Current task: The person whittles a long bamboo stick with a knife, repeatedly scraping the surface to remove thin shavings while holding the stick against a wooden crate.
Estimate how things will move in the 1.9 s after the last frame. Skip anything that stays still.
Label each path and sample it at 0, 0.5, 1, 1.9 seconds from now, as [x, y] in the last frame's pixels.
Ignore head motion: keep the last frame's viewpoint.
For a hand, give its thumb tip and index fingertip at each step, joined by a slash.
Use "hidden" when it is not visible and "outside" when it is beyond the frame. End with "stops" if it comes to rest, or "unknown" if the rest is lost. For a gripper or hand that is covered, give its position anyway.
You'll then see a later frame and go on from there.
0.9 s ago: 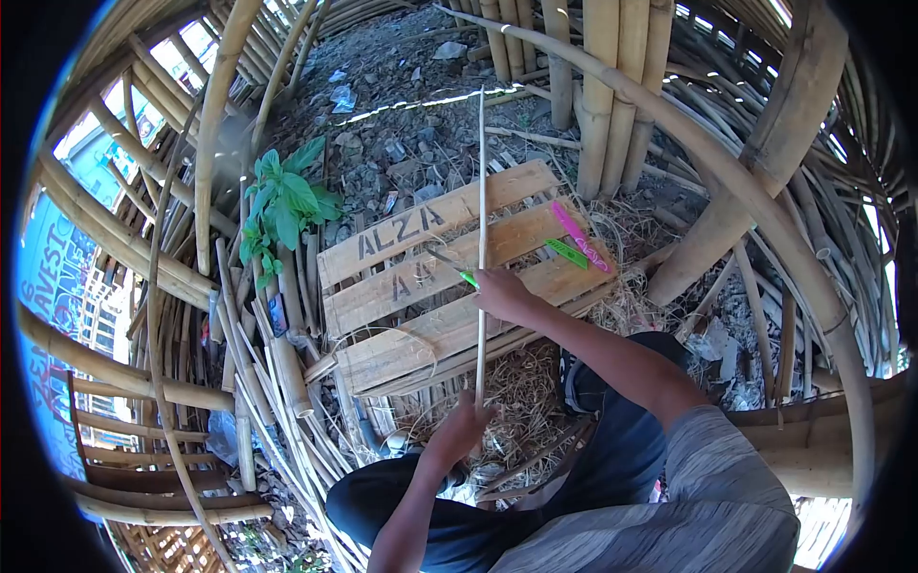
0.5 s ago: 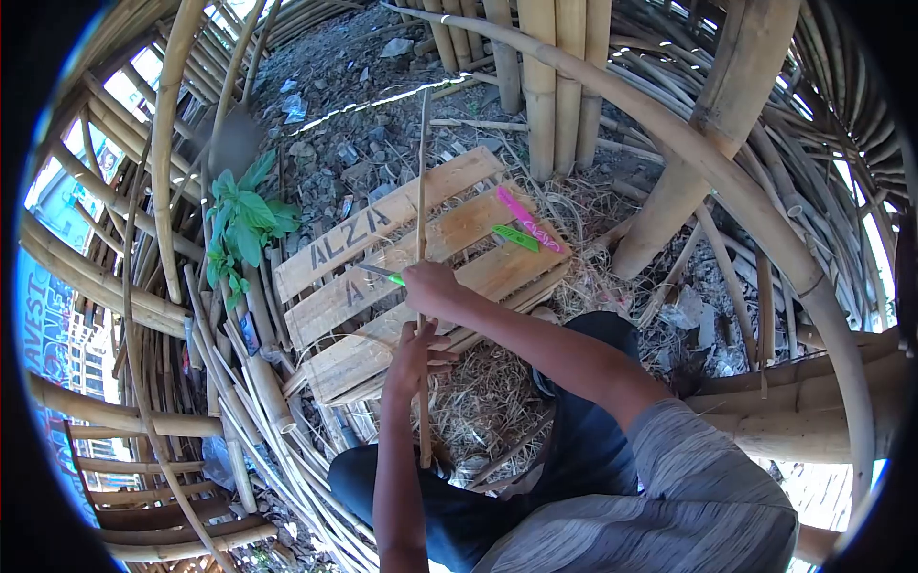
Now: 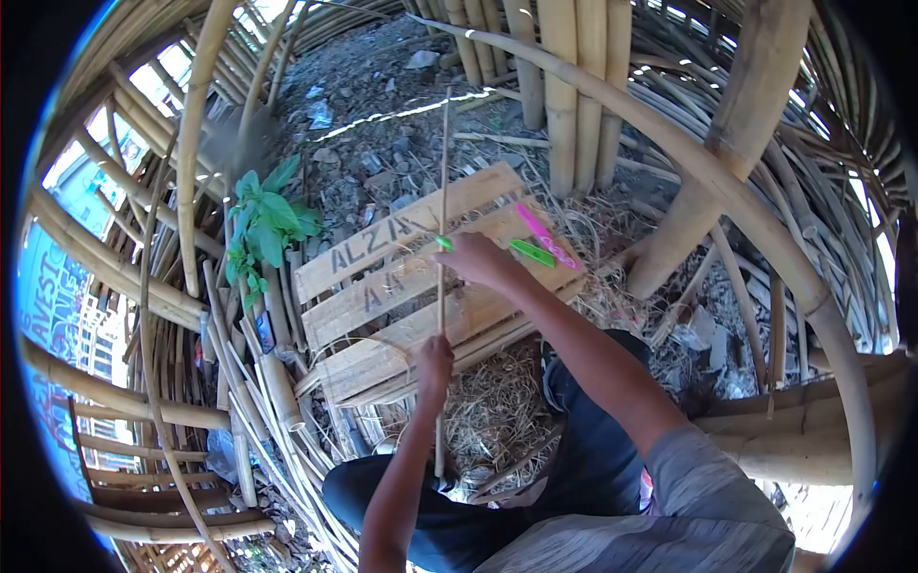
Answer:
long thin bamboo stick: [442, 284] [442, 270] [441, 322] [434, 349]
green-handled knife: [438, 238] [445, 233] [433, 259] [444, 361]
left hand: [440, 334]/[447, 349] [446, 380]/[459, 394] [448, 381]/[461, 398] [441, 395]/[448, 410]
right hand: [433, 260]/[454, 261] [431, 261]/[441, 251] [437, 275]/[459, 274] [445, 356]/[469, 350]

